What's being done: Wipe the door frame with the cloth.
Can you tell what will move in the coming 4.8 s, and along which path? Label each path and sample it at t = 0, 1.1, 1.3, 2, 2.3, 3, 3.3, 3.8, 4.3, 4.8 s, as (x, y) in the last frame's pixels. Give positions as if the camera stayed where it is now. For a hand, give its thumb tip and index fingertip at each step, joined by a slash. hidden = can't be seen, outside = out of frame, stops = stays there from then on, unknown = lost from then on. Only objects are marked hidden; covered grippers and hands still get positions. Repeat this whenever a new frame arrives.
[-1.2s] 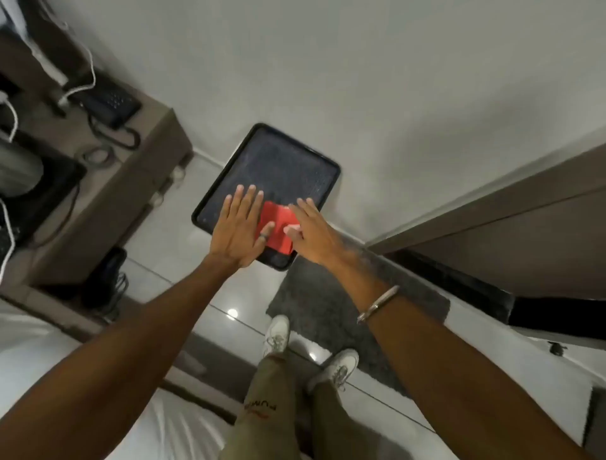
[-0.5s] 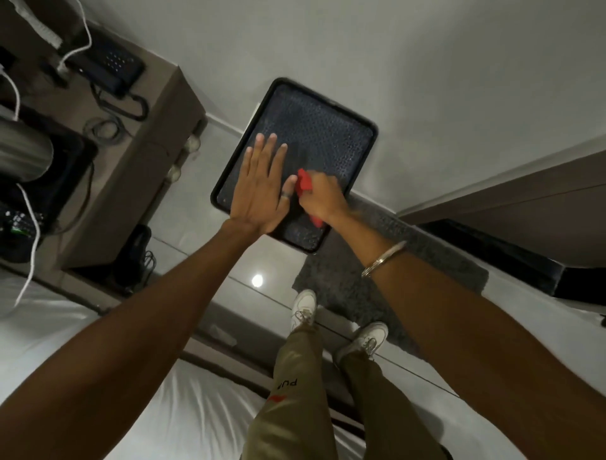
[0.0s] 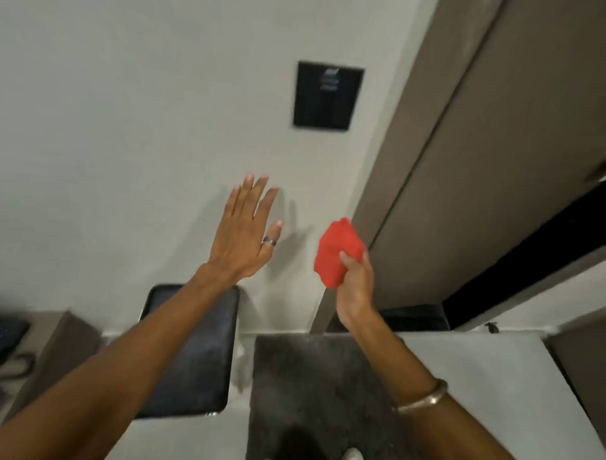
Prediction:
red cloth: (338, 252) (472, 57) (495, 14) outside outside outside outside hidden hidden hidden
left hand: (278, 220)/(271, 187) outside outside outside outside outside outside unknown
right hand: (339, 258)/(348, 238) (417, 88)/(452, 27) (428, 54)/outside outside outside outside unknown

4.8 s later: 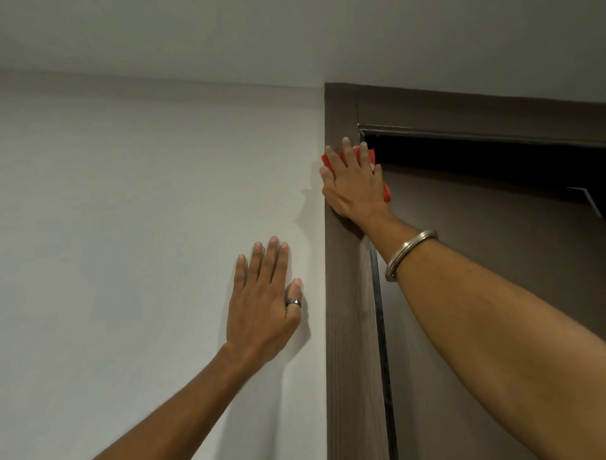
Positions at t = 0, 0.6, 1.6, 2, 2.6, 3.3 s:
red cloth: (355, 171) (360, 359) (352, 159) (349, 147) (359, 295) outside
left hand: (294, 282)/(280, 242) (292, 285)/(279, 247) (294, 289)/(281, 248) (293, 289)/(280, 249) (299, 398)/(281, 346) outside
right hand: (325, 171)/(332, 147) (335, 373)/(357, 329) (332, 160)/(341, 144) (330, 149)/(341, 134) (333, 306)/(349, 269) outside

